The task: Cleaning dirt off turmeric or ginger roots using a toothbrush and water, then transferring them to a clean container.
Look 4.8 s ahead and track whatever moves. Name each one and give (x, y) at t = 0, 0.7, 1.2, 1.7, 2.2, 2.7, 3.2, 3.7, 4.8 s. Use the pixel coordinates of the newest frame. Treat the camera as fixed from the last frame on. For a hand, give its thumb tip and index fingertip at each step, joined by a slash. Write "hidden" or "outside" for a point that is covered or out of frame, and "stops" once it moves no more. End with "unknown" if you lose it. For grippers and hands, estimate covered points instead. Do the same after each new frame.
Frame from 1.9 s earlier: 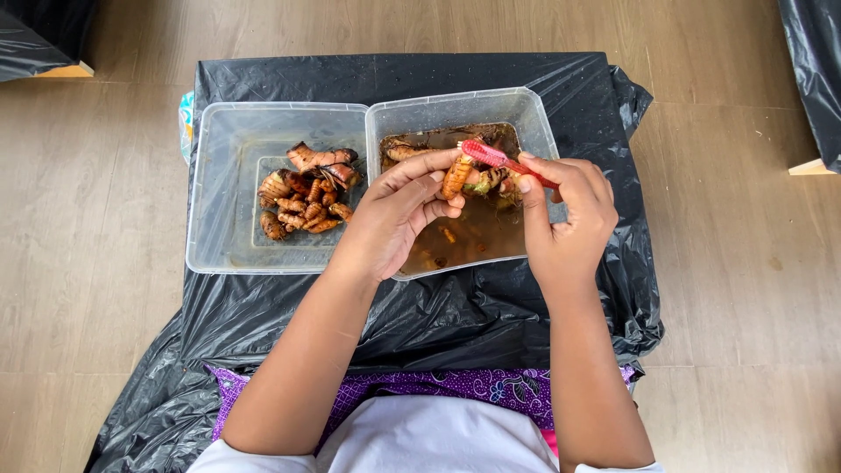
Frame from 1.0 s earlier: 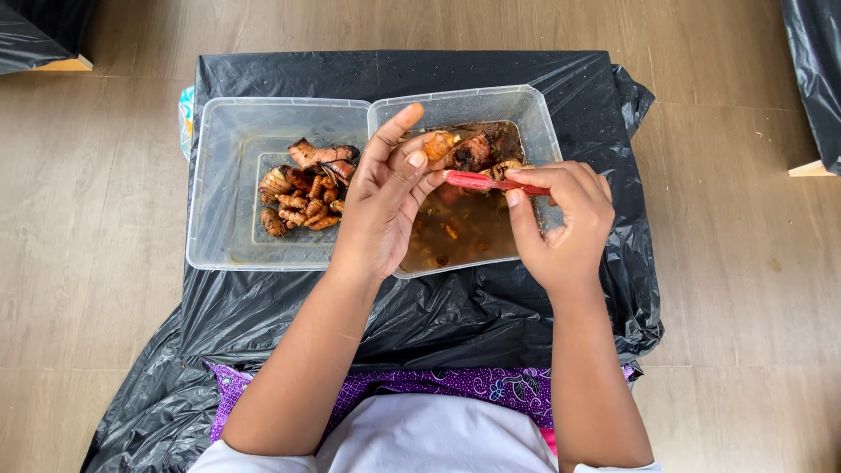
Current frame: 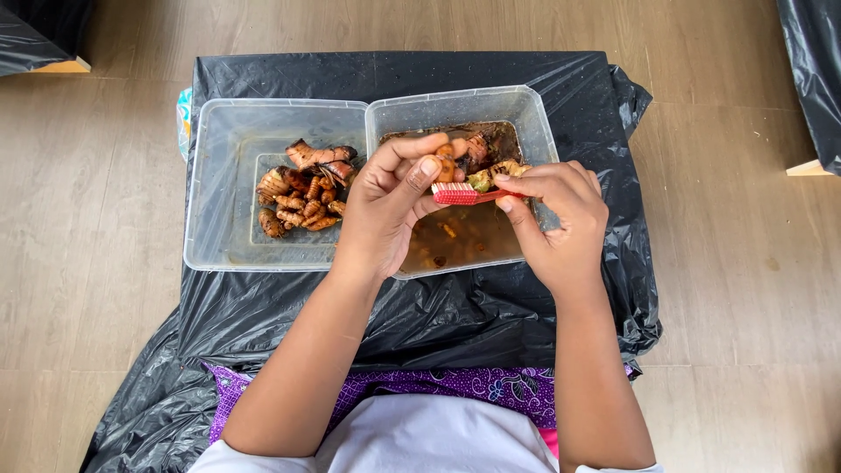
red toothbrush: (488, 196) (510, 178) (506, 166) (503, 154) (492, 173) (474, 211) (502, 161) (502, 161) (482, 165)
turmeric root piece: (444, 163) (450, 174) (446, 182) (446, 182) (445, 182) (445, 182) (444, 152) (434, 142) (312, 186)
left hand: (431, 159)/(439, 136) (446, 173)/(446, 125) (447, 201)/(388, 89) (424, 236)/(435, 233) (443, 232)/(458, 229) (436, 200)/(445, 170) (436, 166)/(441, 136) (429, 157)/(433, 132) (293, 196)/(300, 179)
right hand: (495, 193)/(496, 181) (517, 177)/(514, 167) (512, 180)/(511, 165) (511, 166)/(507, 157) (499, 181)/(498, 174) (488, 209)/(484, 207) (509, 170)/(509, 165) (514, 172)/(510, 166) (498, 176)/(491, 166)

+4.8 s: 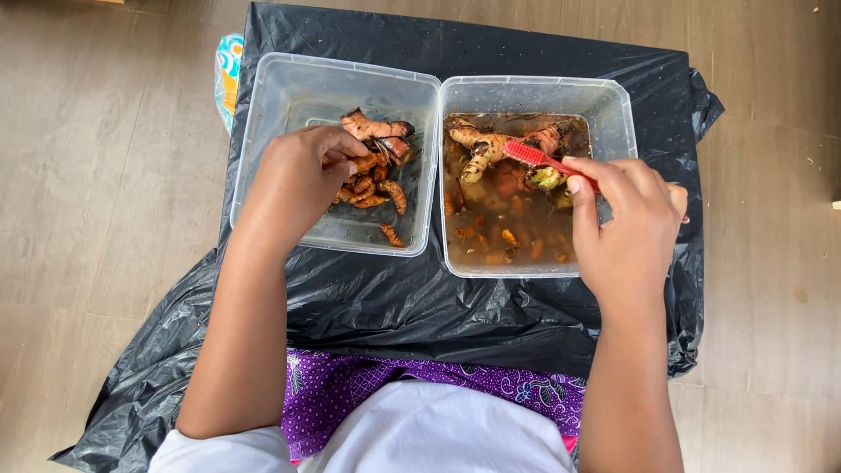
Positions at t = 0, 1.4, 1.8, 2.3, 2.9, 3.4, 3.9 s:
red toothbrush: (555, 164) (572, 156) (577, 157) (578, 157) (588, 153) (567, 188) (602, 167)
turmeric root piece: hidden hidden (536, 249) (551, 219) (569, 201) (529, 147) (536, 165)
left hand: (347, 171)/(357, 154) (521, 255)/(521, 253) (516, 242)/(542, 258) (541, 228)/(561, 216) (558, 212)/(571, 187) (511, 150)/(528, 123) (524, 160)/(544, 133)
right hand: (571, 178)/(565, 166) (586, 177)/(585, 151) (594, 178)/(590, 153) (594, 180)/(590, 155) (605, 173)/(592, 151) (585, 195)/(568, 182) (621, 176)/(604, 160)

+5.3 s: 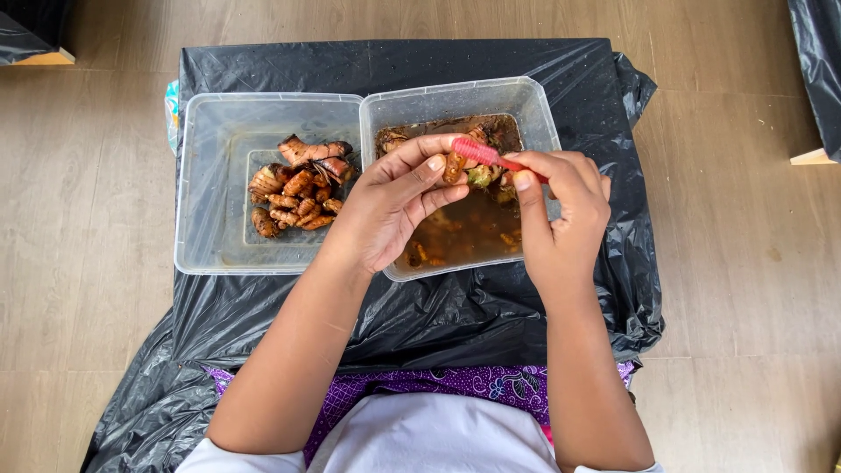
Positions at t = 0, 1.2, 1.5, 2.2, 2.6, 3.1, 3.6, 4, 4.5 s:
red toothbrush: (506, 163) (498, 169) (486, 182) (504, 163) (505, 157) (509, 153) (505, 166) (509, 157) (512, 161)
left hand: (435, 159)/(458, 140) (436, 157)/(456, 133) (436, 156)/(460, 134) (450, 175)/(464, 136) (444, 168)/(463, 129) (445, 174)/(463, 135) (454, 179)/(456, 139) (456, 185)/(458, 144) (453, 186)/(465, 152)
right hand: (522, 167)/(506, 157) (511, 171)/(497, 164) (502, 184)/(491, 175) (516, 166)/(505, 154) (514, 164)/(505, 151) (520, 161)/(511, 149) (514, 170)/(503, 162) (522, 165)/(509, 156) (522, 167)/(511, 159)

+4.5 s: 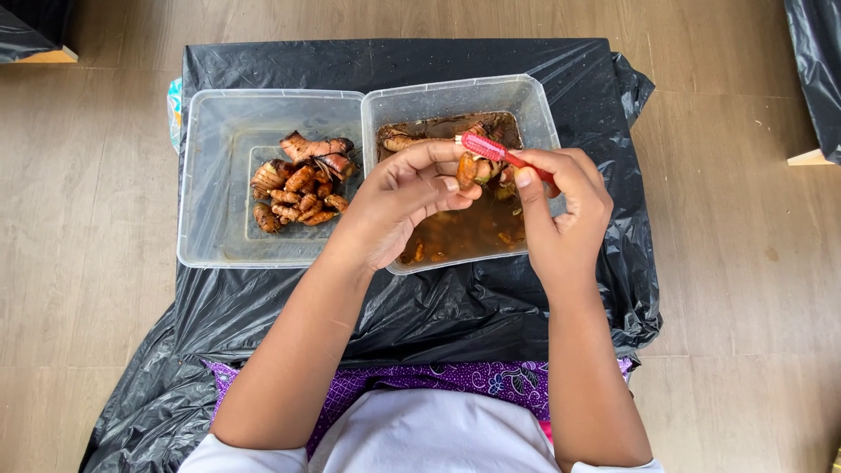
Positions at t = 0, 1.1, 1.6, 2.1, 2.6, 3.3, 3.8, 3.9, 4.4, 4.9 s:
red toothbrush: (511, 159) (506, 157) (488, 177) (495, 170) (508, 155) (504, 160) (507, 161) (509, 160) (496, 173) (488, 182)
turmeric root piece: (467, 171) (455, 162) (451, 149) (456, 146) (458, 162) (455, 160) (453, 164) (457, 164) (454, 151) (451, 153)
left hand: (453, 184)/(464, 151) (439, 173)/(456, 139) (433, 157)/(452, 120) (435, 162)/(450, 131) (449, 170)/(458, 139) (449, 173)/(458, 142) (437, 167)/(456, 138) (438, 169)/(454, 141) (434, 162)/(452, 135) (430, 160)/(449, 129)
right hand: (521, 165)/(510, 157) (516, 163)/(507, 151) (496, 178)/(490, 168) (503, 172)/(494, 161) (517, 162)/(507, 150) (510, 164)/(503, 153) (513, 169)/(506, 156) (516, 164)/(509, 154) (504, 175)/(496, 166) (497, 183)/(493, 171)

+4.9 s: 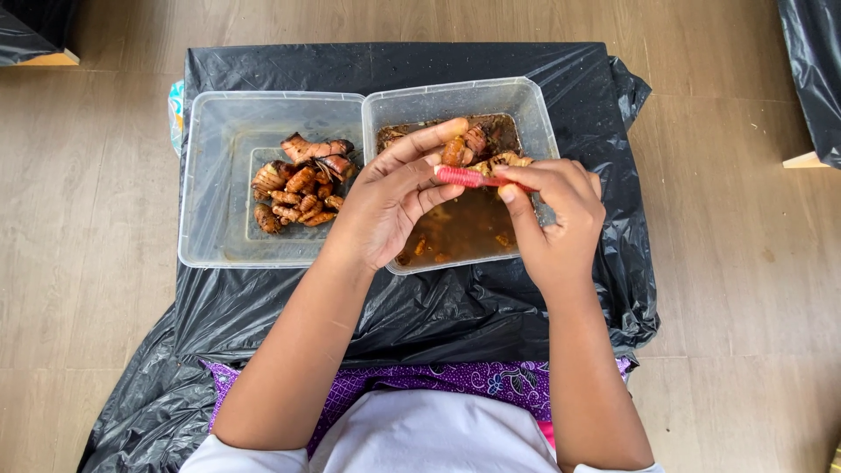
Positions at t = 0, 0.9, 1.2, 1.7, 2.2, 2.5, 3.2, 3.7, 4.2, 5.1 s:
red toothbrush: (490, 181) (497, 181) (517, 156) (509, 163) (503, 170) (512, 165) (494, 185) (498, 181) (508, 168) (502, 173)
left hand: (433, 159)/(452, 129) (439, 162)/(448, 127) (453, 172)/(458, 138) (454, 181)/(451, 143) (443, 162)/(454, 126) (444, 167)/(459, 134) (438, 161)/(459, 132) stops
right hand: (500, 182)/(496, 170) (504, 181)/(497, 170) (525, 163)/(515, 152) (513, 169)/(505, 161) (508, 175)/(503, 166) (517, 170)/(510, 158) (501, 181)/(498, 169) (503, 179)/(505, 167) (513, 169)/(509, 159) (509, 176)/(506, 163)

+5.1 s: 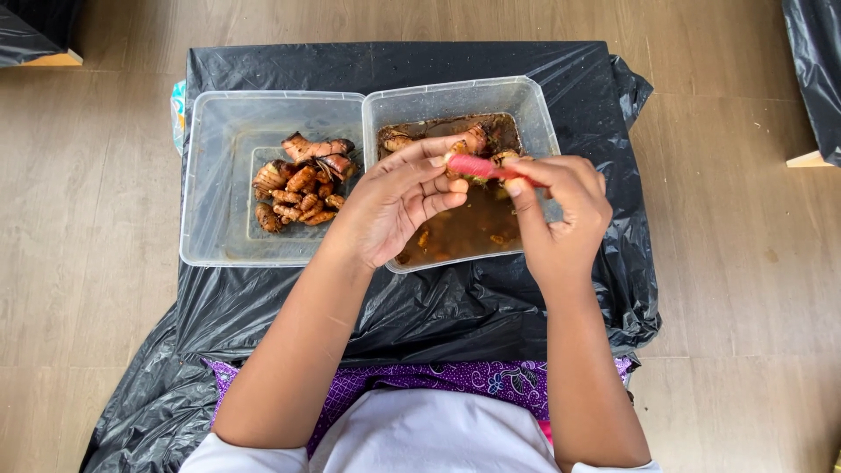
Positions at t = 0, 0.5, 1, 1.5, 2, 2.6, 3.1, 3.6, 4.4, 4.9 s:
red toothbrush: (502, 172) (502, 174) (510, 164) (498, 177) (506, 167) (515, 162) (512, 170) (498, 185) (512, 161) (507, 170)
left hand: (438, 160)/(461, 139) (440, 160)/(460, 139) (440, 164)/(457, 145) (441, 164)/(460, 140) (442, 168)/(460, 144) (453, 171)/(465, 145) (454, 167)/(468, 142) (441, 166)/(458, 135) stops

